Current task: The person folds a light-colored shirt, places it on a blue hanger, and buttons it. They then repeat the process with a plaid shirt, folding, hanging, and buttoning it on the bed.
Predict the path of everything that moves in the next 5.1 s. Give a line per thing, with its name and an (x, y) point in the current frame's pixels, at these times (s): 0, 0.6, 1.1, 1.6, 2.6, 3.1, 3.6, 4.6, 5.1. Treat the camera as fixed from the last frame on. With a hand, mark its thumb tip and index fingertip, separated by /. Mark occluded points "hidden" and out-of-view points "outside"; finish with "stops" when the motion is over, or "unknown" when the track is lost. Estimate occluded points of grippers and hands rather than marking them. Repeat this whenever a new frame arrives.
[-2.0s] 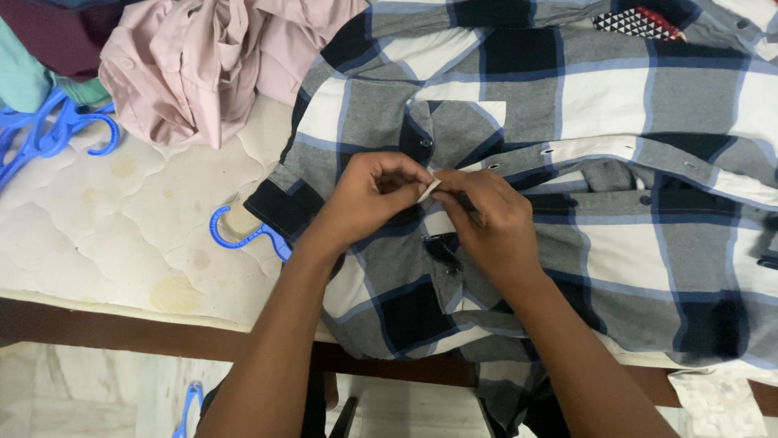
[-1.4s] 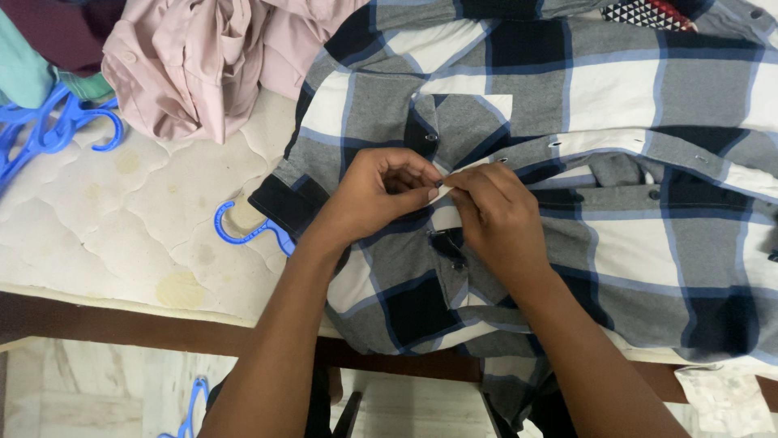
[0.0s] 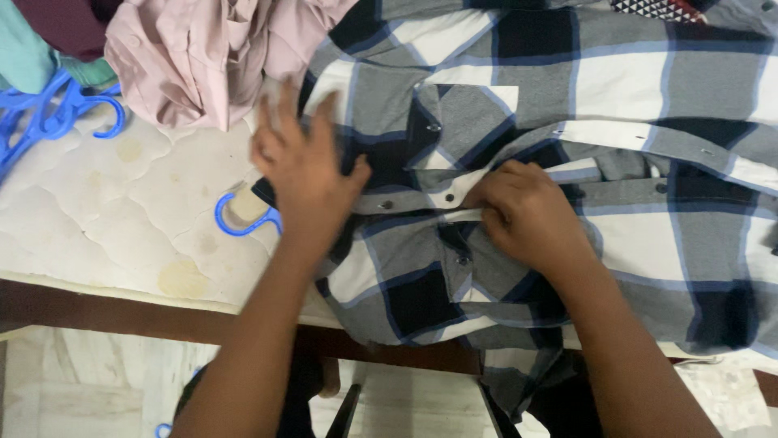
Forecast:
black, white and grey plaid shirt: (529, 185) (510, 186) (512, 187) (505, 191) (500, 190) stops
left hand: (367, 165)/(336, 105) (411, 152)/(396, 129) (457, 159)/(454, 152) (459, 174)/(453, 167) (458, 174)/(460, 170) (459, 176)/(466, 171) (455, 183)/(467, 173) (462, 175)/(466, 169) (411, 165)/(408, 141)
right hand: (483, 207)/(475, 203) (479, 211)/(481, 195) (484, 193)/(486, 184) (474, 188)/(476, 182) (472, 188)/(471, 179) (472, 187)/(473, 178) (467, 190)/(473, 179) (482, 178)/(480, 172) (529, 194)/(530, 159)

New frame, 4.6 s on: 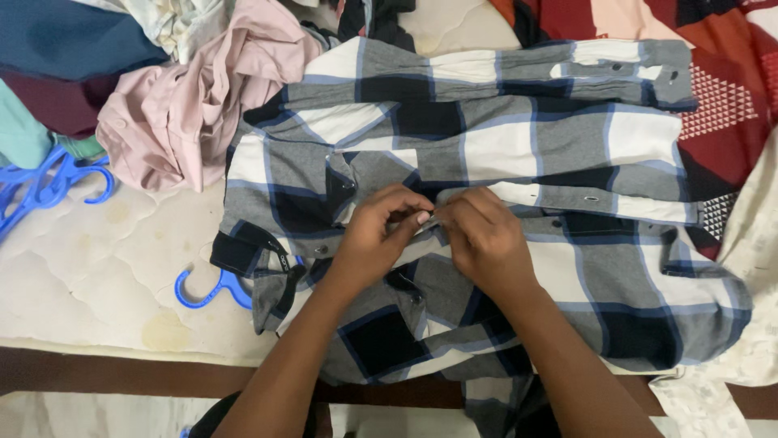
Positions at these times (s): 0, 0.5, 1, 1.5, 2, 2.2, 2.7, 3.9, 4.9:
black, white and grey plaid shirt: (462, 219) (467, 223) (475, 229) (469, 233) (464, 226) (466, 229) (471, 229) (482, 230) (489, 229)
left hand: (428, 217)/(432, 211) (385, 210)/(380, 189) (282, 211)/(267, 163) (474, 217)/(469, 196) (465, 204)/(464, 196) (487, 198)/(481, 187) (505, 195)/(493, 194) (493, 203)/(499, 196) (499, 227)/(500, 209)
right hand: (447, 219)/(442, 214) (493, 230)/(490, 199) (528, 245)/(529, 232) (512, 245)/(515, 235) (499, 237)/(499, 228) (507, 230)/(505, 221) (513, 227)/(515, 216) (515, 220)/(517, 207) (521, 230)/(525, 220)

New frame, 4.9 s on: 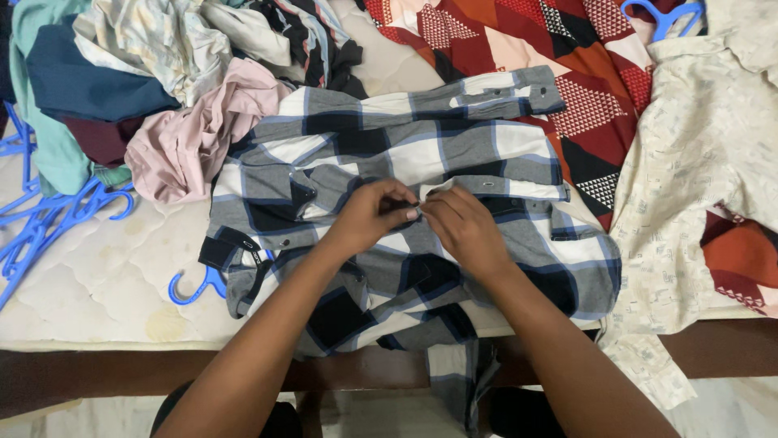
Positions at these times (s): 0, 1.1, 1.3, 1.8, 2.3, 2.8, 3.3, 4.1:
left hand: (414, 218)/(413, 205) (441, 197)/(440, 196) (448, 191)/(447, 194) (444, 193)/(448, 195) (449, 207)/(454, 197) (450, 202)/(452, 194) (420, 229)/(424, 219) (424, 241)/(422, 231)
right hand: (426, 216)/(426, 207) (452, 213)/(452, 203) (457, 206)/(456, 197) (461, 208)/(459, 197) (459, 209)/(458, 196) (463, 206)/(464, 196) (476, 222)/(471, 194) (531, 209)/(536, 171)

